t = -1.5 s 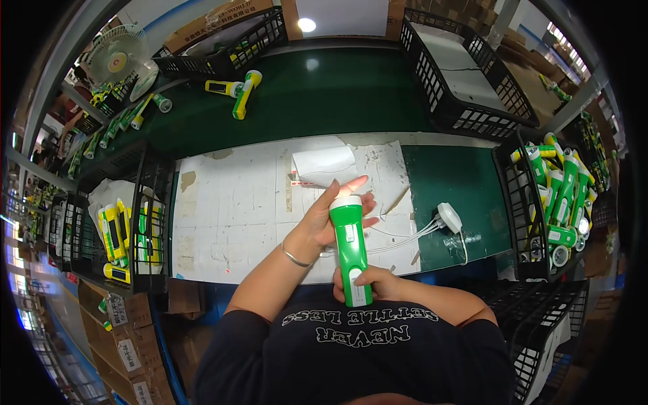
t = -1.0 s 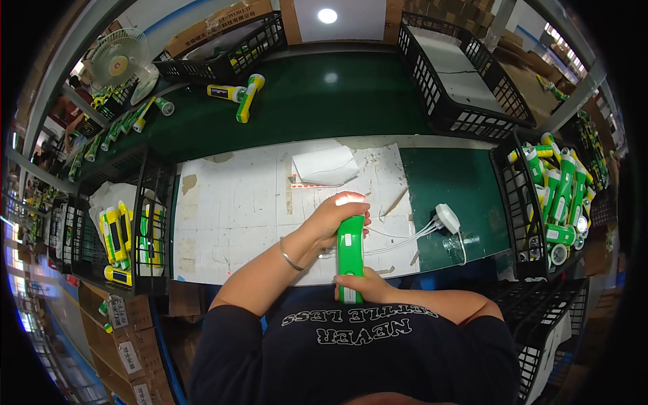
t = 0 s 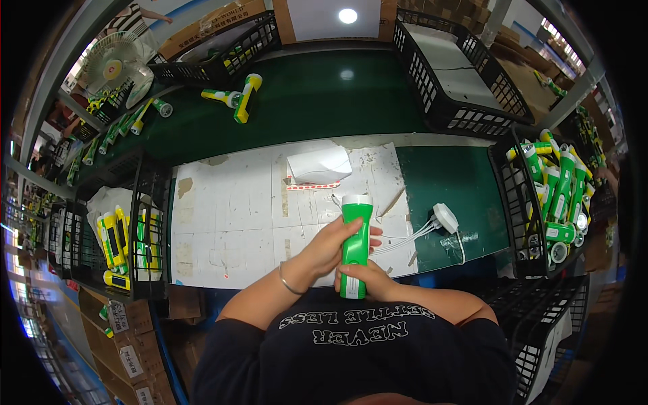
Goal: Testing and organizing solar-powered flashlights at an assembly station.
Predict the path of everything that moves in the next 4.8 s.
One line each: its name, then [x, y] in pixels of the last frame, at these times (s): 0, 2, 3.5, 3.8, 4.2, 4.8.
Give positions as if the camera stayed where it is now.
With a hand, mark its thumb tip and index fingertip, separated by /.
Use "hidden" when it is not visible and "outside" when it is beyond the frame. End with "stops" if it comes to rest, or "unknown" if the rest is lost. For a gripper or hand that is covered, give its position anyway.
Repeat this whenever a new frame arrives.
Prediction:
green and yellow solar flashlight: [354, 246] [330, 197] [107, 217] [114, 226] hidden hidden
green and yellow solar flashlight: [246, 98] [246, 98] [246, 98] [246, 98] [246, 98] [328, 158]
white charging cable: [392, 238] [348, 203] [336, 210] stops
thin metal pry tool: hidden [358, 197] hidden hidden [350, 241] [349, 233]
left hand: [355, 216]/[369, 215] [333, 229]/[319, 198] [115, 223]/[103, 220] [123, 221]/[112, 215] [275, 106]/[260, 96] [297, 142]/[314, 152]
right hand: [340, 269]/[334, 277] [349, 208]/[352, 209] [369, 217]/[368, 208] [345, 237]/[347, 224] [342, 246]/[344, 237] [343, 237]/[344, 230]

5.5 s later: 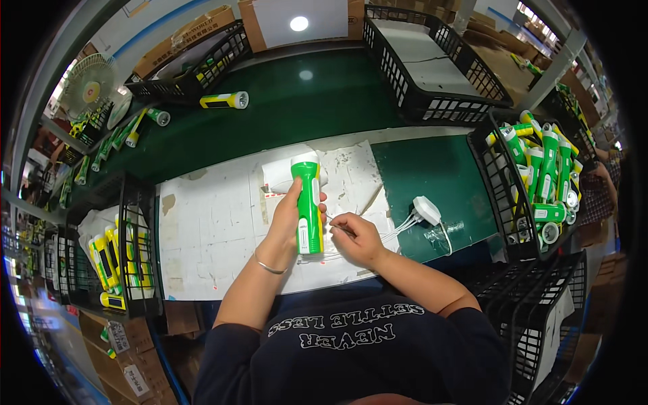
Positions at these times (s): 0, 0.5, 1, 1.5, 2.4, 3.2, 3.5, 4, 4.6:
green and yellow solar flashlight: [308, 205] [308, 201] [293, 202] [302, 220] [294, 213] [305, 201] [312, 201] [107, 211] hidden
white charging cable: [311, 211] [311, 211] [311, 211] [311, 211] [320, 201] [324, 207] [327, 207] [348, 230] [348, 230]
left hand: [295, 177]/[316, 188] [304, 176]/[316, 177] [273, 175]/[296, 176] [313, 203]/[312, 198] [306, 231]/[291, 208] [311, 226]/[291, 194] [316, 225]/[299, 193] [119, 209]/[102, 206] [153, 146]/[143, 128]
right hand: [333, 233]/[332, 226] [333, 220]/[338, 215] [327, 286]/[338, 280] [334, 195]/[350, 198] [317, 205]/[323, 194] [325, 211]/[329, 216] [327, 208]/[331, 214] [349, 209]/[348, 206] [330, 243]/[330, 231]

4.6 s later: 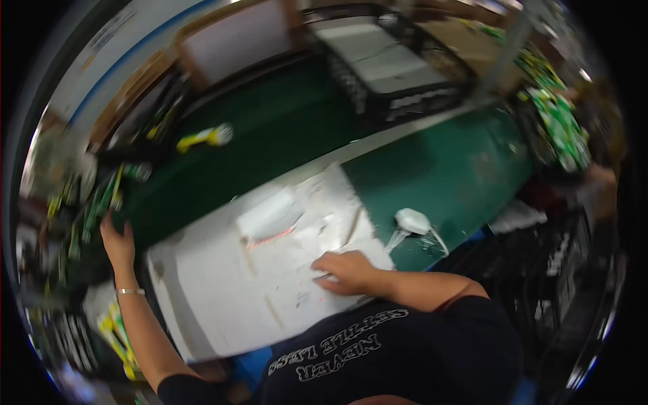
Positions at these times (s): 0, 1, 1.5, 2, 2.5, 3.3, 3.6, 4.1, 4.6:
green and yellow solar flashlight: [204, 138] [227, 218] [282, 269] [286, 264] [292, 261] [297, 259] [294, 270] [280, 277] [282, 268]
white charging cable: [333, 274] [333, 274] [333, 274] [333, 274] [333, 274] [333, 274] [333, 274] [309, 248] [316, 244]
thin metal pry tool: hidden [317, 267] [313, 255] [318, 261] [308, 286] hidden hidden hidden hidden
left hand: [123, 227]/[108, 211] [227, 200]/[227, 195] [261, 250]/[285, 244] [267, 246]/[287, 244] [263, 249]/[289, 239] [308, 277]/[290, 252] [270, 310]/[263, 290] [272, 320]/[278, 265] [270, 320]/[274, 258]
right hand: [320, 281]/[316, 270] [314, 272]/[312, 263] [322, 260]/[319, 252] [327, 262]/[326, 258] [316, 287]/[320, 282] [311, 260]/[308, 232] [334, 272]/[313, 231] [308, 261]/[311, 242] [311, 253]/[314, 246]

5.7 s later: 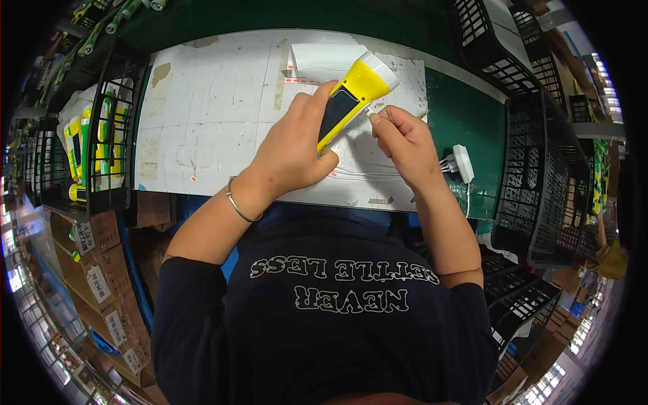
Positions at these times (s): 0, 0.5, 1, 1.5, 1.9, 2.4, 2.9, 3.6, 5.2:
green and yellow solar flashlight: [349, 102] [310, 91] [258, 137] [258, 137] [270, 134] [283, 143] [216, 83] [285, 84] [70, 147]
white charging cable: [372, 113] [373, 130] hidden hidden hidden hidden [385, 119] stops
left hand: [327, 150]/[335, 86] [302, 136]/[296, 85] [256, 152]/[252, 127] [261, 151]/[254, 131] [250, 160]/[234, 125] [258, 170]/[248, 120] [222, 132]/[206, 102] [220, 134]/[244, 64] [81, 155]/[69, 156]
right hand: [371, 121]/[371, 136] [372, 132]/[380, 130] [287, 148]/[275, 121] [285, 148]/[274, 124] [315, 140]/[312, 94] [336, 144]/[333, 93] [378, 123]/[398, 61] [370, 106]/[377, 16] [403, 68]/[394, 39]

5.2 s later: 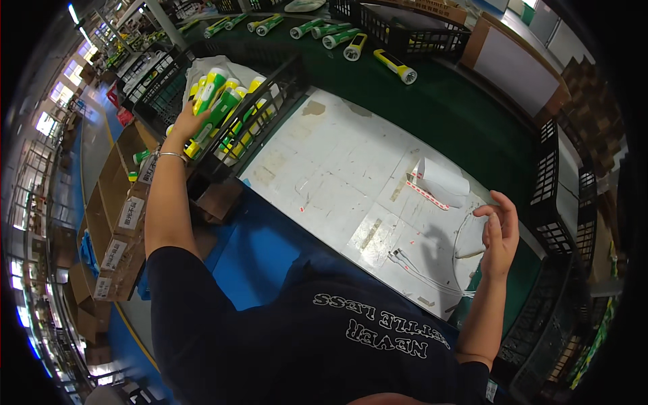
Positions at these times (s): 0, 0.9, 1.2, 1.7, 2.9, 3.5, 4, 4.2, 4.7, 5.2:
green and yellow solar flashlight: [206, 96] [218, 105] stops
green and yellow solar flashlight: [394, 66] [411, 71] [452, 103] [437, 201] [439, 218] [448, 235] [430, 235] [419, 207] [423, 207] [440, 211]
white charging cable: [456, 243] [456, 243] [456, 243] [456, 243] [456, 243] [456, 243] [456, 243] [456, 243] [456, 250] [450, 229]
thin metal pry tool: hidden [444, 248] [453, 238] [447, 263] [430, 278] hidden hidden hidden hidden [467, 226]
left hand: [209, 111]/[195, 101] [408, 90]/[417, 73] [434, 81]/[440, 88] [441, 176]/[450, 192] [443, 188]/[451, 201] [429, 242]/[448, 216] [400, 240]/[415, 222] [402, 233]/[412, 207] [409, 232]/[413, 202] [420, 234]/[430, 202]
right hand: [490, 216]/[493, 194] [431, 245]/[439, 230] [439, 233]/[446, 218] [434, 260]/[441, 243] [415, 271]/[430, 275] [454, 248]/[467, 223] [454, 258]/[467, 224] [461, 227]/[472, 221] [464, 221]/[468, 220] [450, 229]/[449, 231]

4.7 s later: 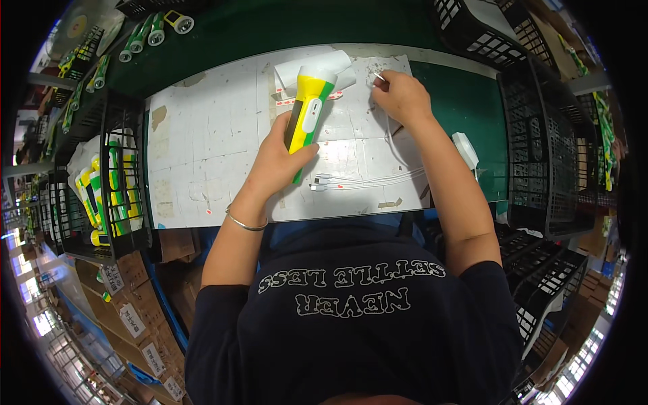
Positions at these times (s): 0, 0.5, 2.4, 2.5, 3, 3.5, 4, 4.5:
green and yellow solar flashlight: [307, 116] [327, 108] hidden hidden hidden hidden hidden hidden
green and yellow solar flashlight: [178, 21] [178, 21] [178, 21] [202, 14] [236, 1] [384, 115] [333, 134] [335, 135]
white charging cable: [388, 127] [356, 116] hidden hidden hidden hidden hidden hidden
thin metal pry tool: hidden [372, 99] [323, 157] [338, 154] [344, 141] [351, 144] [362, 153] hidden
left hand: [315, 151]/[300, 118] [326, 146]/[311, 106] [181, 40]/[171, 23] [218, 27]/[205, 14] [175, 23]/[156, 18] [294, 79]/[316, 76] [320, 102]/[341, 107] [323, 95]/[349, 107]
right hand: [373, 93]/[379, 88] [352, 118]/[356, 119] [323, 161]/[324, 153] [337, 158]/[338, 153] [333, 146]/[336, 137] [331, 160]/[339, 141] [372, 159]/[369, 158] [350, 161]/[359, 158]

